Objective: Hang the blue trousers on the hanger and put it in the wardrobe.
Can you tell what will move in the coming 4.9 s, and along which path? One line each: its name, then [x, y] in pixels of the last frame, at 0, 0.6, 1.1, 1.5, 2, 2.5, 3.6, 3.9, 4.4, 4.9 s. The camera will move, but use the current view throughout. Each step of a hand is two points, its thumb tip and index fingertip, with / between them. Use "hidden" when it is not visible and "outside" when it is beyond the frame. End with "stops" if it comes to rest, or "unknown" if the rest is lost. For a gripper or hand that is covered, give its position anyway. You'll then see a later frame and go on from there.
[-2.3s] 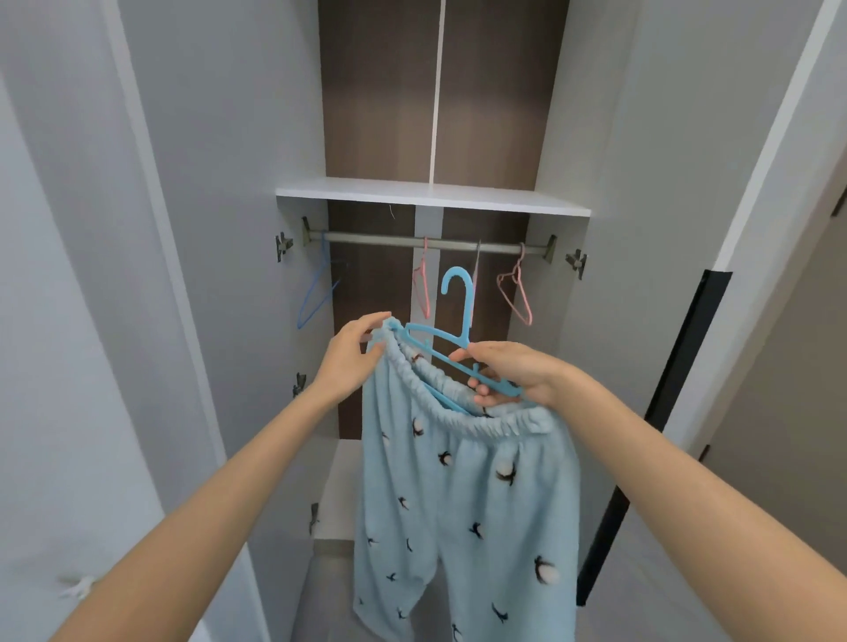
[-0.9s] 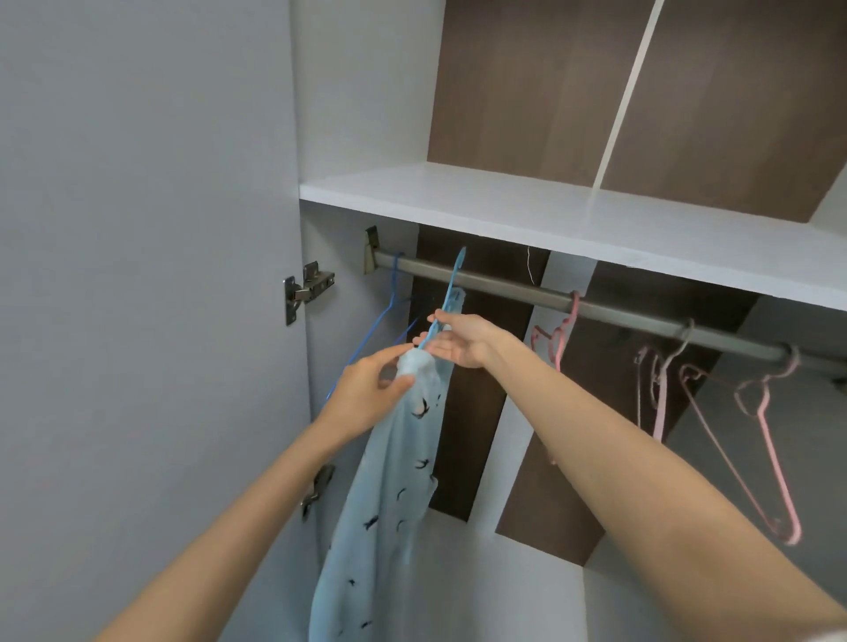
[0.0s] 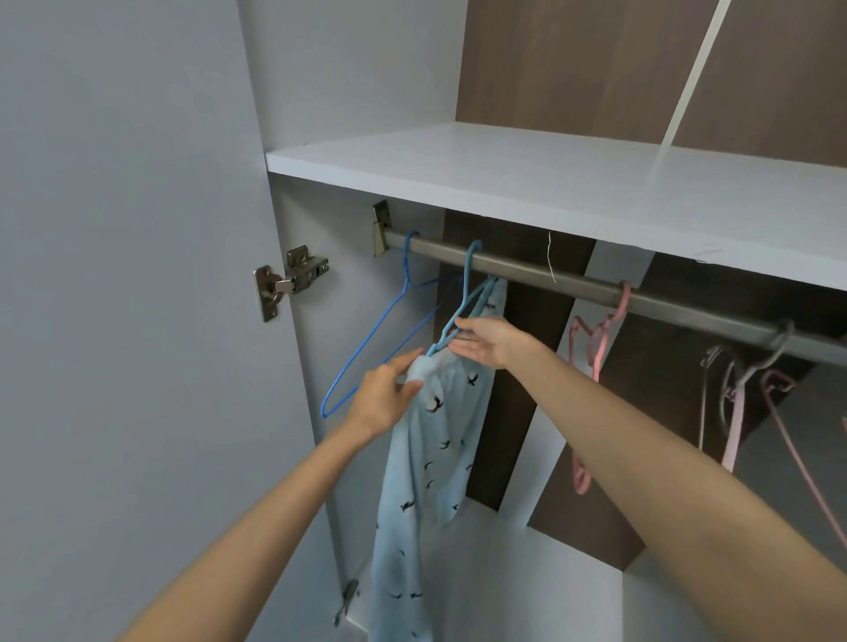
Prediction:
light blue patterned trousers: [430, 450] [427, 442] [422, 441] [433, 438] [448, 430] [439, 432] [428, 446] [428, 444] [438, 455] [445, 462]
dark blue wire hanger: [390, 318] [390, 318] [390, 318] [390, 318] [390, 318] [390, 318] [397, 313] [395, 291] [362, 368] [270, 507]
left hand: [419, 380]/[420, 349] [397, 438]/[391, 432] [395, 436]/[395, 445] [401, 411]/[406, 408] [416, 436]/[423, 434] [408, 457]/[409, 427] [352, 348]/[365, 353] [344, 320]/[356, 326] [274, 437]/[296, 432] outside
right hand: [450, 323]/[449, 324] [426, 472]/[414, 466] [392, 507]/[399, 514] [445, 444]/[446, 447] [442, 478]/[444, 479] [445, 497]/[439, 487] [416, 379]/[406, 352] [416, 375]/[403, 352] [393, 403]/[384, 379] [244, 614]/[267, 548]

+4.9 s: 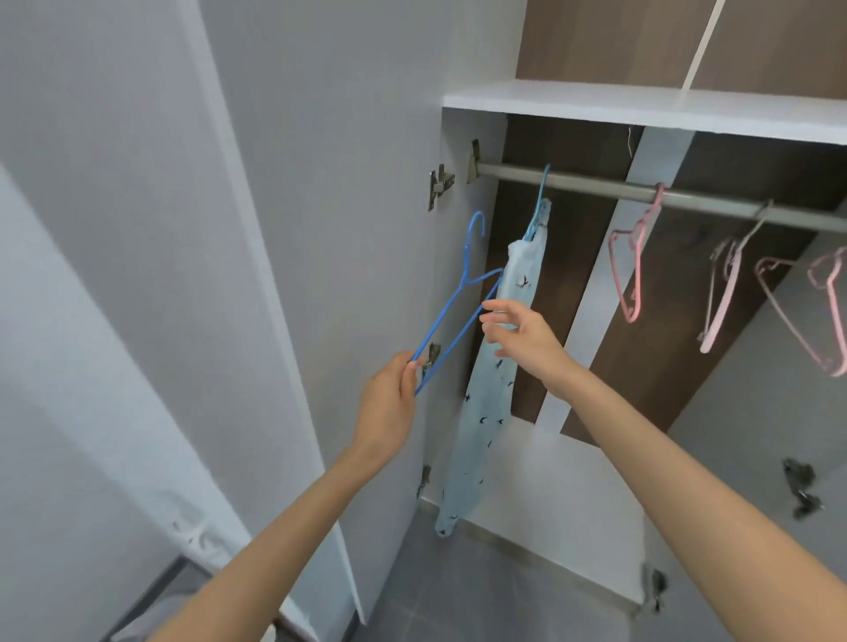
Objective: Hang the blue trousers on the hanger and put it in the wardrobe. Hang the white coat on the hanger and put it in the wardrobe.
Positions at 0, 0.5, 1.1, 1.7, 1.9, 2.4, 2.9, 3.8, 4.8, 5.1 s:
dark blue wire hanger: [459, 304] [484, 504] outside outside outside outside outside outside outside outside
left hand: [405, 359]/[420, 364] [407, 600]/[431, 587] outside outside outside outside outside outside outside outside
right hand: [485, 320]/[481, 302] [482, 483]/[496, 428] outside outside outside outside outside outside outside outside

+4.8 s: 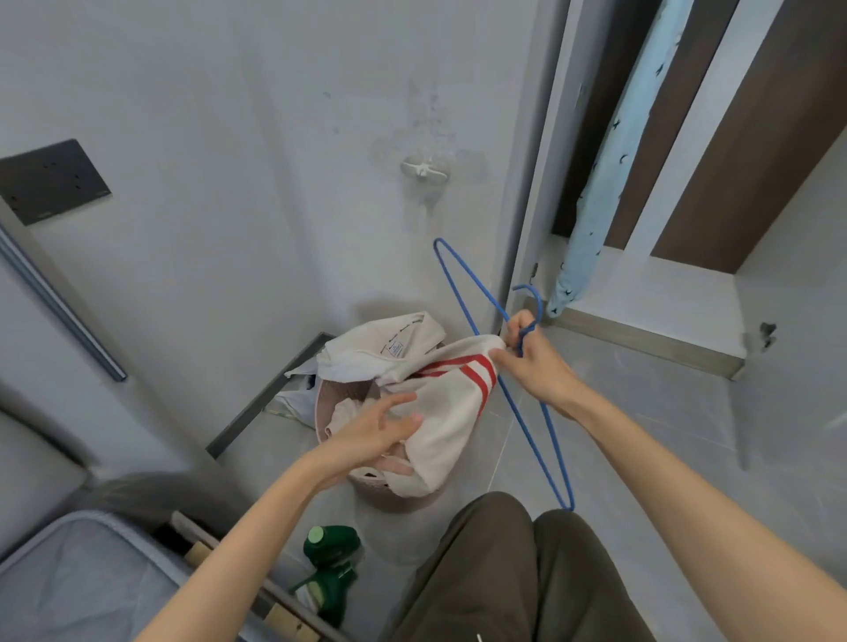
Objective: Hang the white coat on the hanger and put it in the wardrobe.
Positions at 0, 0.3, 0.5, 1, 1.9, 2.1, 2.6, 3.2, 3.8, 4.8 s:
dark blue wire hanger: [513, 360] [541, 355] [559, 345] [508, 361] [436, 418] [446, 435] [469, 429] [517, 360] [625, 338] [647, 362]
white hooded coat with red stripes: [417, 397] [451, 395] [456, 398] [424, 411] [387, 448] [392, 453] [399, 447] [383, 379] [413, 343] [458, 344]
left hand: [427, 420]/[421, 399] [434, 386]/[427, 350] [441, 373]/[442, 363] [386, 404]/[401, 390] [351, 452]/[351, 453] [374, 438]/[386, 461] [359, 401]/[362, 399] [374, 268]/[388, 276] [456, 103]/[459, 125] [492, 146]/[495, 168]
right hand: [494, 351]/[516, 341] [533, 354]/[551, 339] [552, 348]/[574, 334] [486, 368]/[505, 345] [411, 434]/[435, 399] [422, 451]/[445, 410] [444, 441]/[466, 406] [500, 300]/[495, 321] [628, 305]/[616, 333] [640, 297]/[659, 347]

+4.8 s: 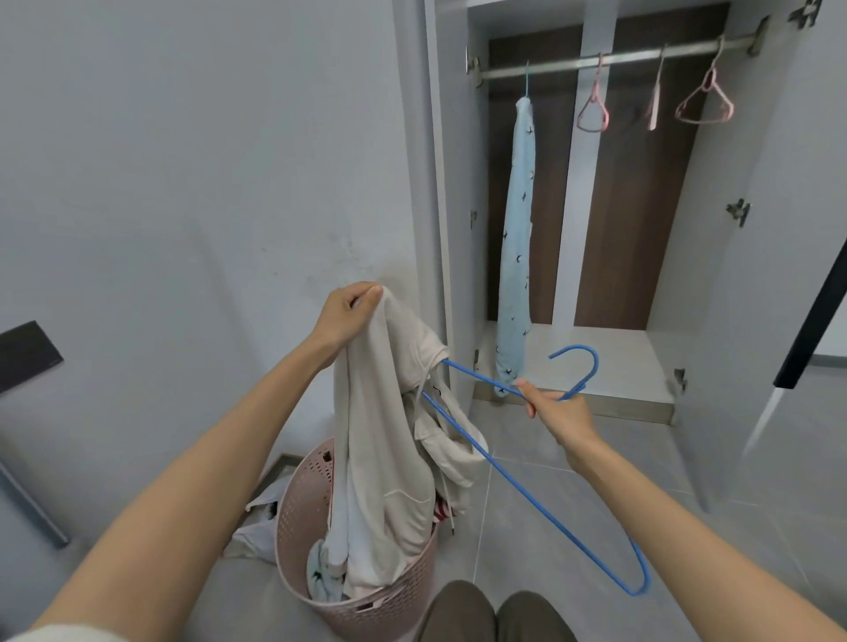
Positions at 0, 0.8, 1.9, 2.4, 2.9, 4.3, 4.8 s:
dark blue wire hanger: [532, 430] [472, 420] [464, 395] [410, 337] [369, 306] [375, 364] [383, 368]
white hooded coat with red stripes: [390, 443] [359, 457] [370, 457] [329, 444] [329, 443] [347, 473] [339, 479]
left hand: [378, 290]/[380, 307] [348, 310]/[358, 316] [405, 334]/[396, 338] [332, 309]/[323, 333] [286, 314]/[297, 326] [291, 372]/[289, 392] [301, 374]/[302, 396]
right hand: [515, 378]/[536, 417] [468, 357]/[483, 397] [468, 322]/[470, 372] [395, 477]/[399, 448] [433, 468]/[429, 432] [453, 380]/[449, 358] [419, 380]/[419, 380]

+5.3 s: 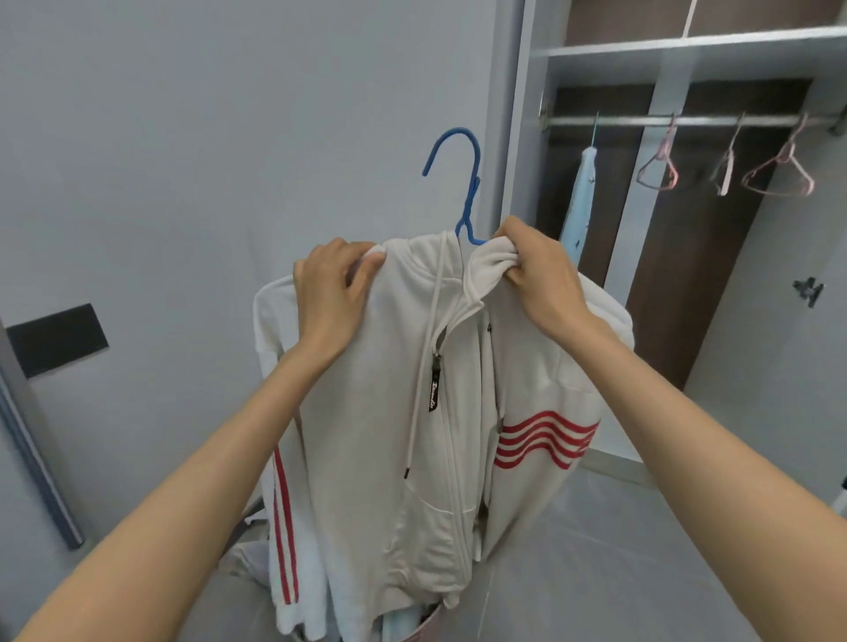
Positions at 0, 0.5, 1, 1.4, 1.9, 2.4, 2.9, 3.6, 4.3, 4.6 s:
dark blue wire hanger: [464, 241] [541, 217] [630, 106] outside outside [774, 11] outside outside [793, 27] [769, 36]
white hooded coat with red stripes: [423, 417] [534, 350] [630, 201] [676, 112] [693, 96] [713, 127] [777, 127] [803, 165] [750, 181] [776, 157]
left hand: [373, 247]/[372, 281] [468, 227]/[470, 241] [569, 135]/[555, 161] [600, 7]/[578, 58] outside outside [683, 19]/[657, 71] [647, 51]/[651, 52] [631, 65]/[632, 56] [724, 54]/[713, 76]
right hand: [507, 261]/[502, 256] [620, 241]/[610, 230] [724, 94]/[708, 83] [817, 32]/[776, 15] outside [759, 10]/[776, 39] outside outside [788, 5]/[809, 28] [770, 0]/[788, 30]

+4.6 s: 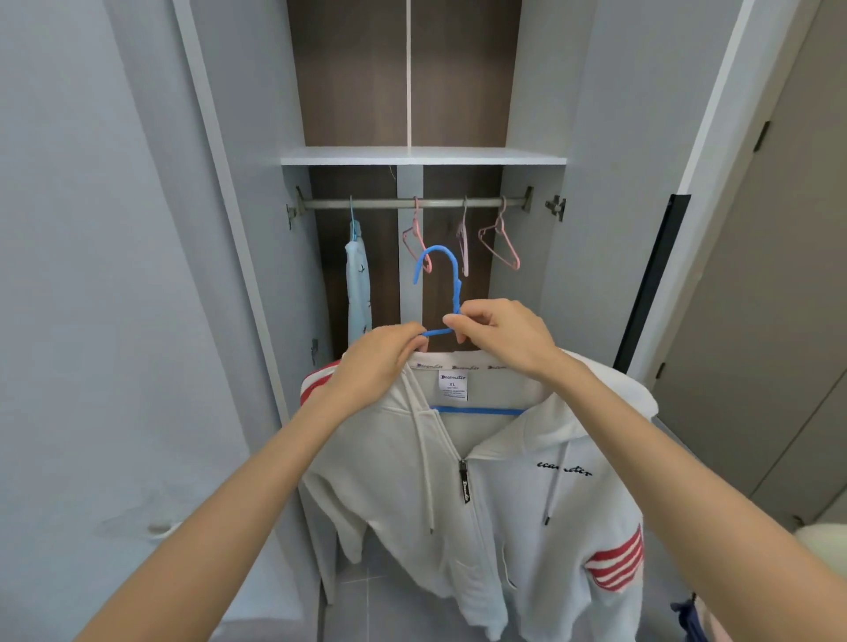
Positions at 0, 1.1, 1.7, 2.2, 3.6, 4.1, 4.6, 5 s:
dark blue wire hanger: [453, 334] [461, 335] [463, 325] [456, 344] [483, 355] [521, 366] [479, 345] [494, 306]
white hooded coat with red stripes: [476, 477] [460, 462] [457, 465] [449, 472] [486, 499] [494, 495] [496, 474] [502, 414]
left hand: [425, 336]/[421, 351] [422, 340]/[424, 348] [424, 322]/[432, 332] [435, 340]/[438, 343] [434, 350]/[423, 345] [410, 340]/[415, 341] [425, 328]/[423, 320] [445, 313]/[444, 296]
right hand: [445, 313]/[464, 341] [572, 318]/[563, 324] [532, 341]/[548, 332] [546, 332]/[543, 348] [497, 357]/[497, 370] [536, 363]/[545, 389] [486, 336]/[497, 360] [500, 302]/[509, 322]

